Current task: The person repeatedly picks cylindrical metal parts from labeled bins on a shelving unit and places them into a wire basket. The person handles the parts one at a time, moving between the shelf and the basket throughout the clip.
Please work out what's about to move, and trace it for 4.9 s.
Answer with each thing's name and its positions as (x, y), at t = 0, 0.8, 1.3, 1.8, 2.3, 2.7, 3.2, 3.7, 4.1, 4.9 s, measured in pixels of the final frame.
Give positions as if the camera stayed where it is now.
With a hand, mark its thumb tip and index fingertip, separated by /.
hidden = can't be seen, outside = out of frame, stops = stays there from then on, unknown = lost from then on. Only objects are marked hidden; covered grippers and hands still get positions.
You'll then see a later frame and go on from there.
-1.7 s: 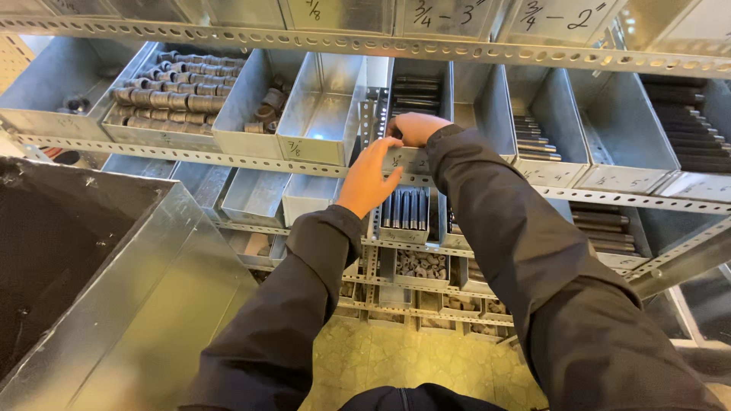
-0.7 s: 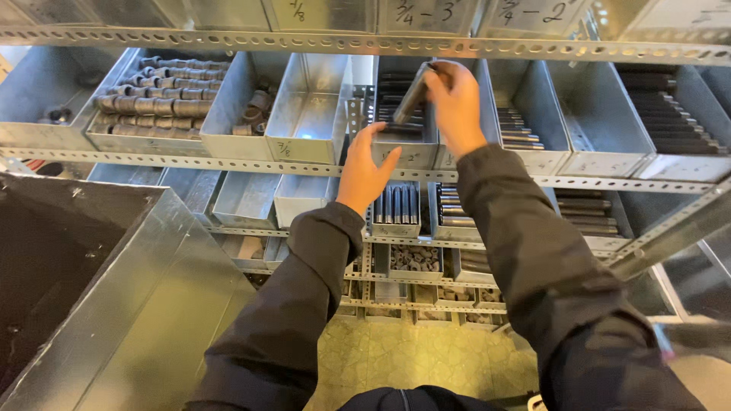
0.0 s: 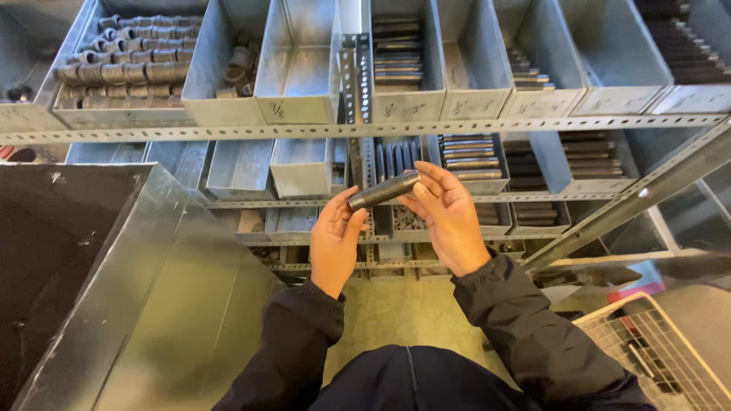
short dark threaded steel pipe: (384, 191) (462, 310) (552, 394) (555, 407) (562, 409) (564, 408) hidden hidden hidden hidden
left hand: (361, 213)/(354, 192) (440, 308)/(442, 289) (543, 384)/(533, 366) (551, 400)/(546, 376) (552, 394)/(548, 380) (556, 388)/(558, 379) (543, 365)/(540, 349) (470, 278)/(464, 263) (405, 213)/(402, 200) (377, 68)/(385, 61)
right hand: (419, 187)/(418, 166) (486, 326)/(489, 314) outside/(568, 408) outside outside outside (566, 402)/(569, 394) (515, 271)/(511, 259) (454, 194)/(452, 179) (406, 74)/(417, 74)

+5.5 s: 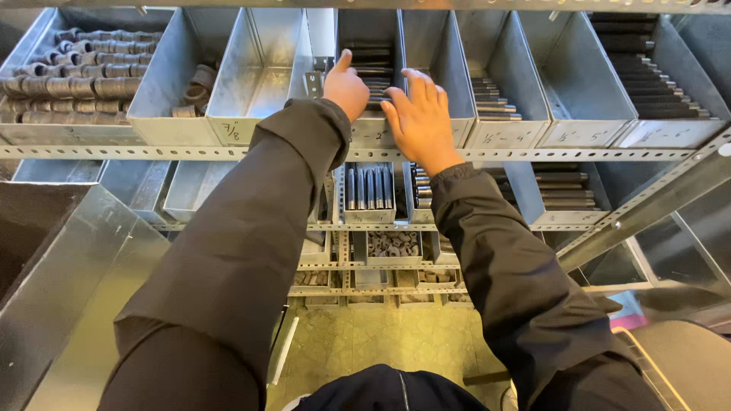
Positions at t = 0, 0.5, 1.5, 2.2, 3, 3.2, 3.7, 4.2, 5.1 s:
short dark threaded steel pipe: hidden hidden (373, 91) (409, 283) outside outside outside outside hidden
left hand: (358, 98)/(347, 109) (361, 97)/(353, 101) (347, 89)/(347, 77) (389, 285)/(385, 262) outside/(504, 400) outside/(519, 406) outside outside (448, 331)/(444, 317)
right hand: (386, 103)/(391, 96) (387, 105)/(392, 90) (387, 107)/(399, 82) (430, 302)/(435, 284) outside outside outside outside (502, 346)/(503, 312)

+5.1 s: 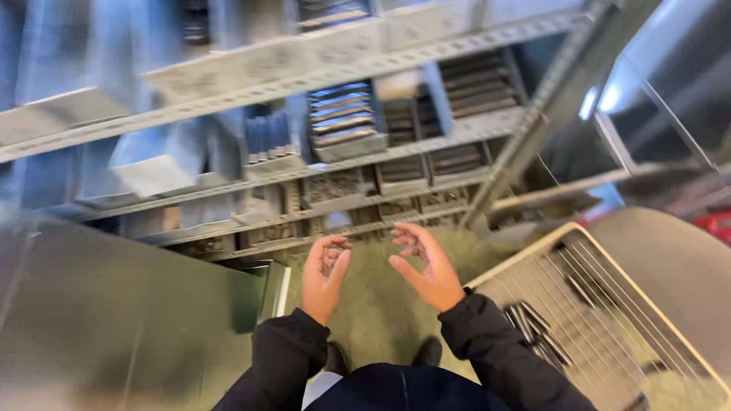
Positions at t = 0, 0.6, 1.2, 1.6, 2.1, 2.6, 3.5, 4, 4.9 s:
short dark threaded steel pipe: hidden hidden hidden hidden hidden hidden (140, 25) (243, 207) (446, 346)
left hand: (345, 255)/(343, 242) (144, 188)/(150, 175) (174, 62)/(179, 37) (158, 53)/(169, 41) (147, 54)/(156, 55) (151, 59)/(157, 60) (156, 65)/(140, 46) (211, 222)/(210, 193) (432, 336)/(431, 315)
right hand: (391, 260)/(397, 227) (210, 154)/(224, 135) (208, 26)/(202, 18) (243, 53)/(251, 51) (228, 44)/(223, 19) (223, 29)/(226, 30) outside (277, 218)/(285, 193) (462, 373)/(468, 362)

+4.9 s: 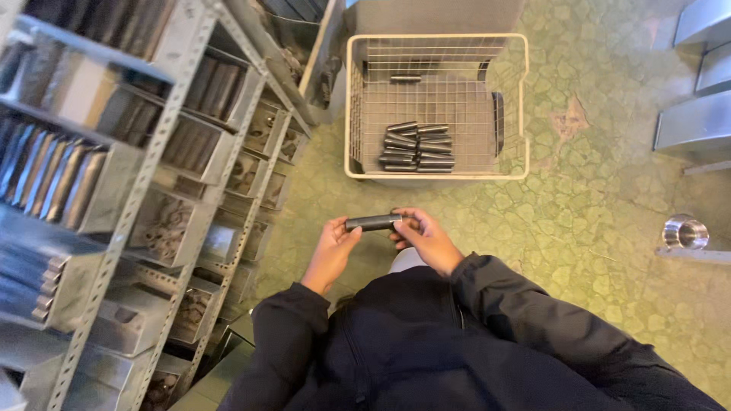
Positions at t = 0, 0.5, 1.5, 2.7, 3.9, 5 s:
short dark threaded steel pipe: (373, 223) (385, 185) (397, 174) hidden hidden hidden
left hand: (359, 230)/(345, 219) (375, 187)/(360, 186) (387, 167)/(379, 159) (190, 278)/(165, 266) outside outside
right hand: (397, 224)/(395, 212) (395, 188)/(398, 176) (394, 177)/(394, 171) (244, 225)/(228, 210) outside outside

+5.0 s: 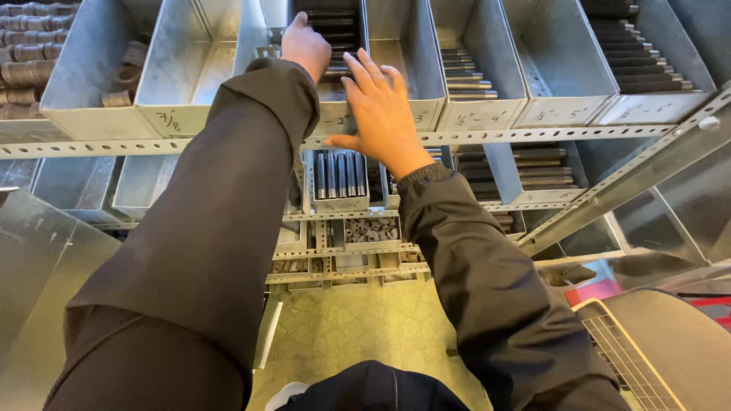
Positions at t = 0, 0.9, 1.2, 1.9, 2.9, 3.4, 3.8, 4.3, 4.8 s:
short dark threaded steel pipe: hidden (310, 102) (307, 210) (454, 405) outside (541, 409) outside outside hidden
left hand: (318, 66)/(314, 66) (291, 123)/(275, 98) (279, 226)/(271, 200) (437, 406)/(440, 381) outside/(517, 396) outside/(535, 391) outside/(541, 403) (521, 409)/(517, 397) (477, 392)/(470, 379)
right hand: (327, 143)/(348, 80) (341, 115)/(341, 78) (332, 218)/(331, 197) outside outside outside outside outside (545, 387)/(548, 374)

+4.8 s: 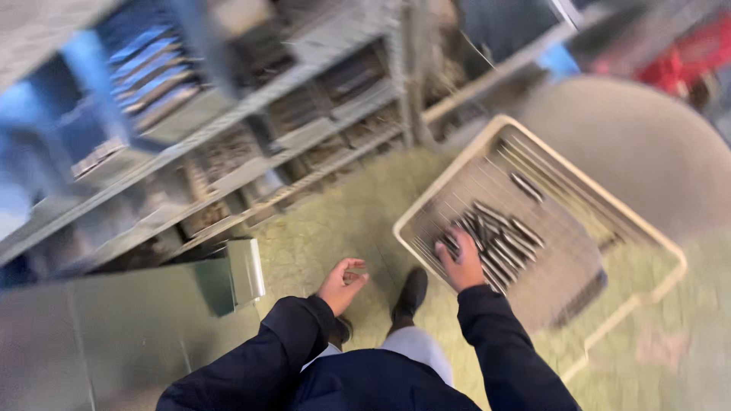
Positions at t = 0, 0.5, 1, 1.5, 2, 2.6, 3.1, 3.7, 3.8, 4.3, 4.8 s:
short dark threaded steel pipe: hidden hidden hidden hidden hidden hidden outside outside outside outside (195, 332)
left hand: (366, 276)/(363, 264) (263, 285)/(263, 270) outside outside outside outside outside outside outside outside (168, 336)/(182, 322)
right hand: (438, 244)/(446, 227) (302, 245)/(304, 221) (52, 288)/(45, 255) outside outside outside outside outside outside outside (209, 352)/(225, 326)

